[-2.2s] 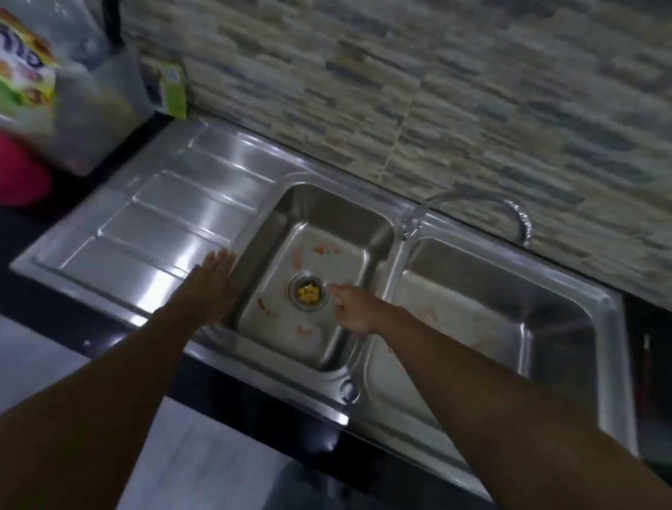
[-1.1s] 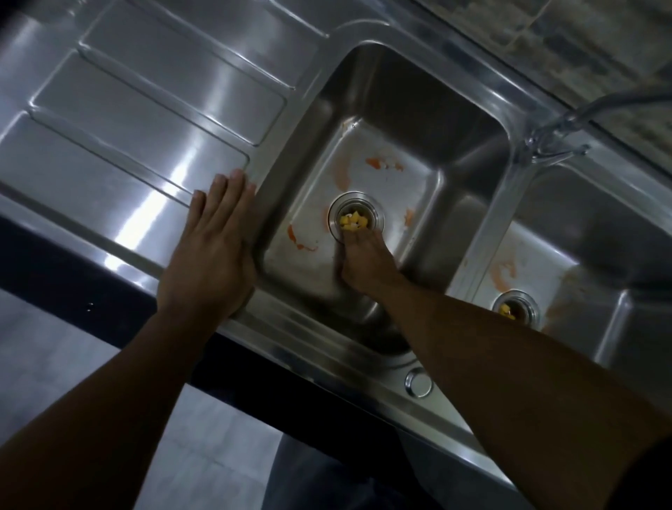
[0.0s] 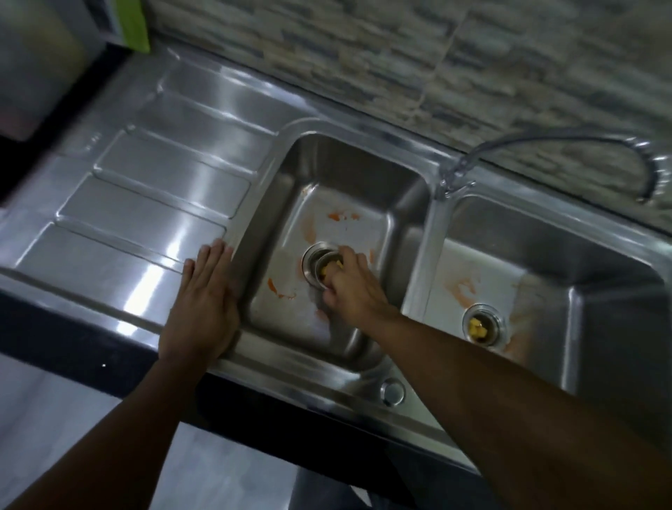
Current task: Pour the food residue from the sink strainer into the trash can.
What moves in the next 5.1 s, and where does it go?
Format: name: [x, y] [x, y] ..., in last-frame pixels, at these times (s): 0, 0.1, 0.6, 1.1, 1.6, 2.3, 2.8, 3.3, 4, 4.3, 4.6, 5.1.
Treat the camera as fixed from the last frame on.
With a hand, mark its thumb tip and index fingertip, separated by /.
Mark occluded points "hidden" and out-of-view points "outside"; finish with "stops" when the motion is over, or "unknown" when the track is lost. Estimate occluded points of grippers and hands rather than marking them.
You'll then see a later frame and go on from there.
metal sink strainer cup: [331, 269] [336, 273] [460, 293] [470, 346] [440, 346] [445, 349] stops
metal sink strainer cup: [481, 328] [481, 328] [481, 328] [481, 328] [481, 328] [481, 328] [479, 327] [484, 330] [489, 361] [488, 366] [501, 369] [502, 370]
left hand: [235, 287]/[229, 249] [234, 287]/[228, 251] [404, 333]/[395, 290] [450, 303]/[444, 267] [449, 299]/[443, 266] [442, 299]/[440, 267] [442, 300]/[439, 267] [443, 299]/[440, 268] [451, 301]/[442, 268] [449, 300]/[439, 269] [453, 304]/[444, 274] [520, 403]/[492, 365]
right hand: [328, 290]/[330, 272] [330, 297]/[335, 268] [449, 321]/[472, 265] [462, 360]/[479, 320] [441, 367]/[447, 323] [479, 351]/[477, 329] [478, 347]/[478, 331] [489, 348]/[491, 335] [493, 380]/[506, 338] [496, 386]/[504, 346] [513, 380]/[526, 345] outside

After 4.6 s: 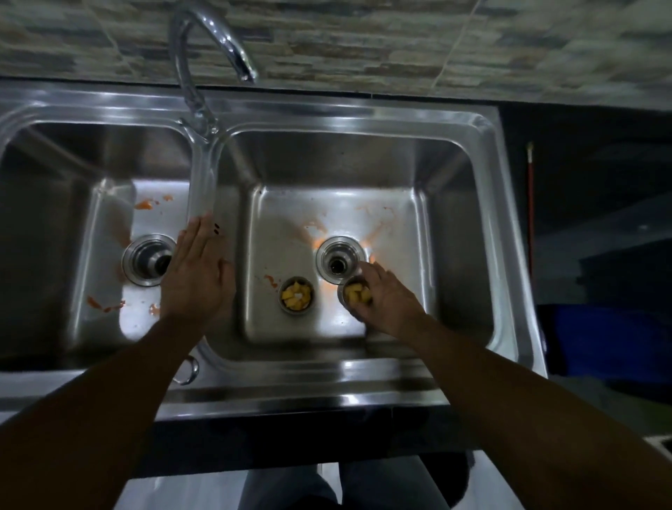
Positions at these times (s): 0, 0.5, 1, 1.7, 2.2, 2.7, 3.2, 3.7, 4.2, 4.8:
metal sink strainer cup: [296, 295] [296, 295] [296, 295] [296, 295] [296, 295] [301, 296] [309, 301] [443, 377] outside [454, 480]
thin red paintbrush: [530, 210] [530, 210] [534, 216] [406, 281] [380, 348] [375, 363] [376, 371] [617, 494] outside outside
left hand: [224, 256]/[216, 228] [318, 329]/[301, 299] [324, 347]/[314, 324] [300, 333]/[295, 318] [299, 325]/[283, 283] [303, 320]/[305, 278] [319, 328]/[316, 279] [458, 424]/[450, 364] outside [453, 506]/[469, 473]
right hand: [349, 303]/[359, 264] [507, 221]/[500, 204] [532, 230]/[538, 226] [376, 271]/[378, 253] [371, 339]/[361, 330] [367, 344]/[362, 330] [369, 349]/[363, 328] [612, 476]/[611, 454] outside outside

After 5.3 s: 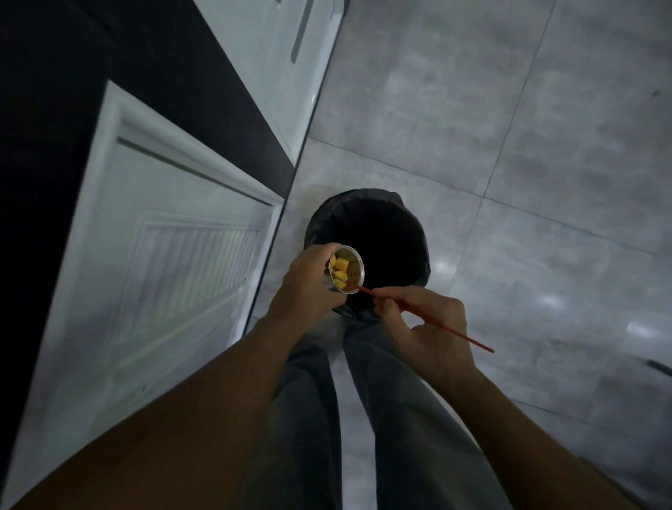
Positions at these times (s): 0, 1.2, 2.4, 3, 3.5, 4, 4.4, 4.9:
thin red paintbrush: [420, 315] [417, 289] [440, 296] [440, 285] [437, 292] [446, 291] [483, 288] hidden
left hand: [351, 292]/[338, 246] [356, 289]/[350, 243] [360, 290]/[355, 248] [357, 294]/[352, 253] [355, 290]/[351, 249] [358, 294]/[349, 253] [356, 306]/[341, 236] unknown
right hand: [388, 297]/[379, 289] [394, 282]/[387, 268] [415, 286]/[407, 275] [416, 274]/[408, 265] [412, 282]/[404, 273] [424, 281]/[418, 271] [457, 278]/[448, 263] unknown

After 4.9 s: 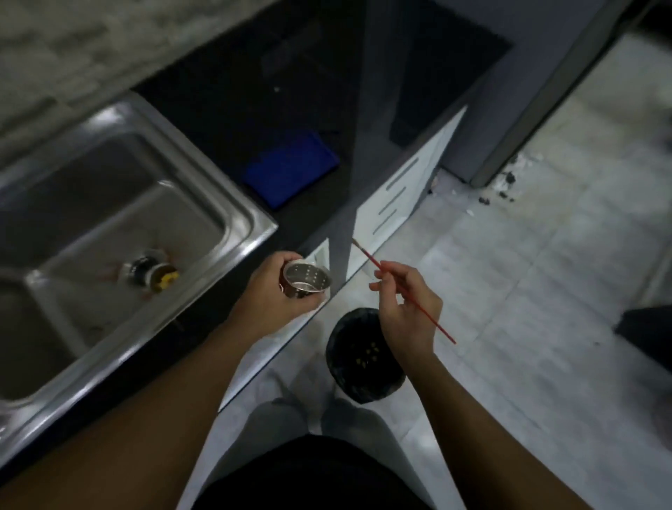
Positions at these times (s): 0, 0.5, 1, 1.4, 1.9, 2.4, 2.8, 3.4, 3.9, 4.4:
metal sink strainer cup: [304, 280] [93, 276] [103, 320] [119, 326] stops
metal sink strainer cup: [163, 278] [163, 278] [163, 278] [163, 278] [163, 278] [164, 278] [128, 278] [305, 251] [370, 311] [366, 326]
thin red paintbrush: [404, 291] [190, 250] [168, 274] [168, 274] [167, 273] [172, 272] [173, 257] [389, 295] [428, 362] [404, 349]
left hand: [323, 299]/[304, 263] [121, 290]/[82, 260] [122, 329]/[90, 313] [132, 337]/[106, 319] [148, 303]/[112, 283] [180, 286]/[163, 264] [149, 291]/[119, 256] [320, 273]/[291, 225] [374, 330]/[369, 293] [365, 343]/[368, 312]
right hand: [387, 272]/[384, 262] [172, 241]/[159, 224] [152, 265]/[159, 258] [154, 268]/[159, 258] [153, 266]/[159, 258] [163, 265]/[167, 254] [167, 253]/[160, 244] [384, 277]/[376, 262] [418, 342]/[405, 332] [395, 337]/[383, 333]

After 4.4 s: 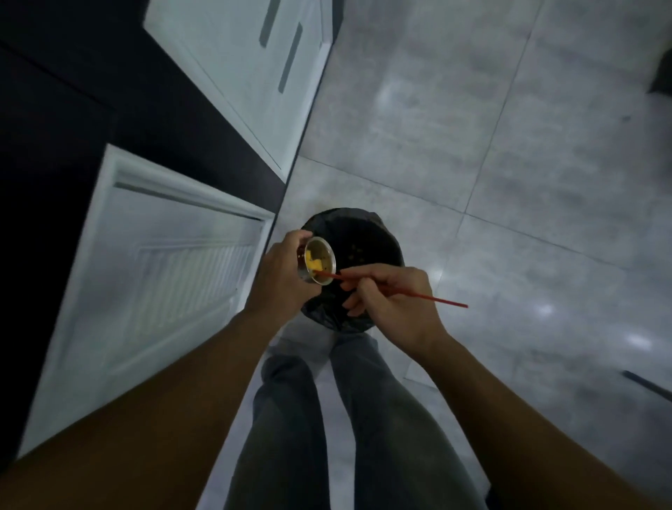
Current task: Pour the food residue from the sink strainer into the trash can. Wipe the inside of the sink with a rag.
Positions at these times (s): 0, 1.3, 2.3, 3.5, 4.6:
metal sink strainer cup: [316, 261] [333, 275] [338, 283] hidden outside
thin red paintbrush: [388, 289] [388, 302] [393, 314] hidden outside
left hand: [325, 288]/[311, 235] [333, 293]/[336, 254] [341, 303]/[339, 263] unknown
right hand: [366, 275]/[342, 274] [371, 290]/[359, 281] [376, 302]/[363, 294] unknown

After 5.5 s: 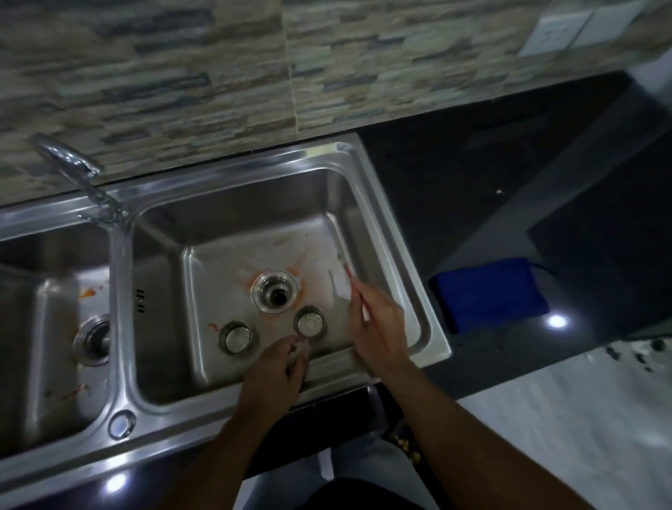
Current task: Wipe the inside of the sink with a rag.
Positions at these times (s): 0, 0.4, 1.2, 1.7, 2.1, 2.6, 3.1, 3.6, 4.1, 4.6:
thin red paintbrush: [365, 305] [418, 221] [407, 206] [407, 206] [407, 206] [407, 206] hidden hidden hidden hidden
blue rag: [490, 293] [490, 293] [490, 293] [490, 293] [487, 285] [194, 297] [107, 380] [95, 277] [103, 315] outside
left hand: [305, 352]/[299, 341] [312, 356]/[301, 357] [303, 357]/[298, 358] [300, 360]/[294, 345] [295, 371]/[292, 348] [65, 430]/[64, 401] outside outside outside outside
right hand: [357, 290]/[349, 271] [409, 225]/[403, 190] [430, 219]/[416, 194] [468, 338]/[466, 275] [460, 288]/[462, 260] [198, 303]/[192, 265] [65, 422]/[78, 395] [86, 279]/[91, 255] [110, 331]/[91, 303] outside

